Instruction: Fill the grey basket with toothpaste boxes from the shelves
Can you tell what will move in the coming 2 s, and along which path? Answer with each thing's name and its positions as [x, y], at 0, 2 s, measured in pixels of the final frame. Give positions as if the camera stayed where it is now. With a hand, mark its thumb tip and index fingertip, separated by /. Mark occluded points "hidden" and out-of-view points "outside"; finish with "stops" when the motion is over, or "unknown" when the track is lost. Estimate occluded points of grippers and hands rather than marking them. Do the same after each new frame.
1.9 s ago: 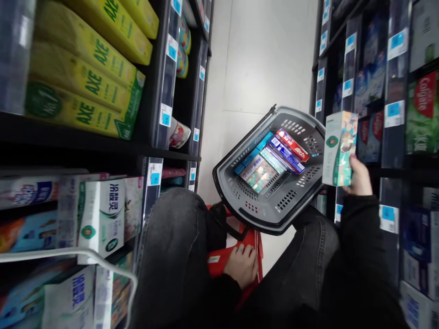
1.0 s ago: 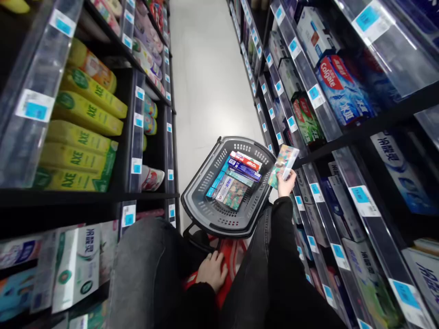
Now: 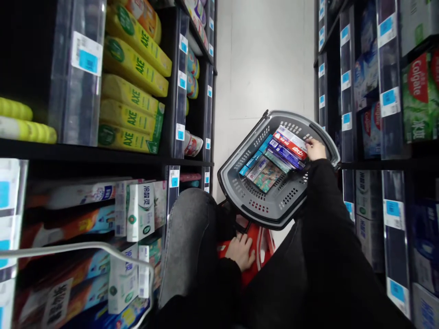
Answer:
white and teal illustrated toothpaste box: [295, 139] [287, 178]
white and green toothpaste box with blue lettering: [141, 211] [155, 223]
left hand: [252, 251]/[250, 243] [113, 306]/[123, 295]
right hand: [304, 145]/[303, 143] [297, 250]/[311, 235]

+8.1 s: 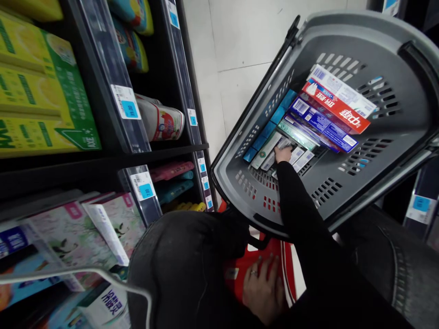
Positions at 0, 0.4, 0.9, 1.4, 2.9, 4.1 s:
right hand: [275, 147]/[286, 147] [279, 150]/[295, 145] [268, 152]/[264, 152] [264, 170]/[260, 168] [270, 159]/[284, 158] [264, 169]/[284, 153]

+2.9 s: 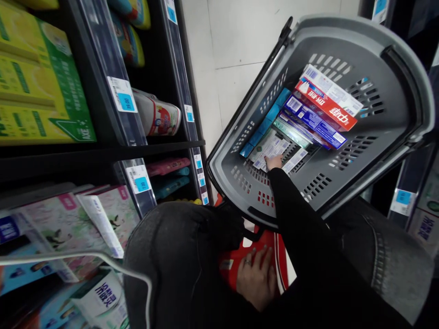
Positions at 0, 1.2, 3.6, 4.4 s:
right hand: [266, 156]/[280, 156] [260, 166]/[280, 151] [287, 148]/[291, 153] [343, 109]/[348, 98]

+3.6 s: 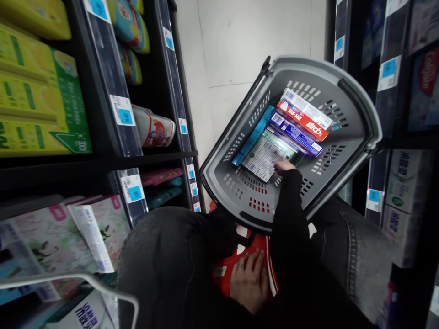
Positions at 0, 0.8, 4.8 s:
right hand: [275, 157]/[278, 161] [318, 123]/[321, 114] unknown

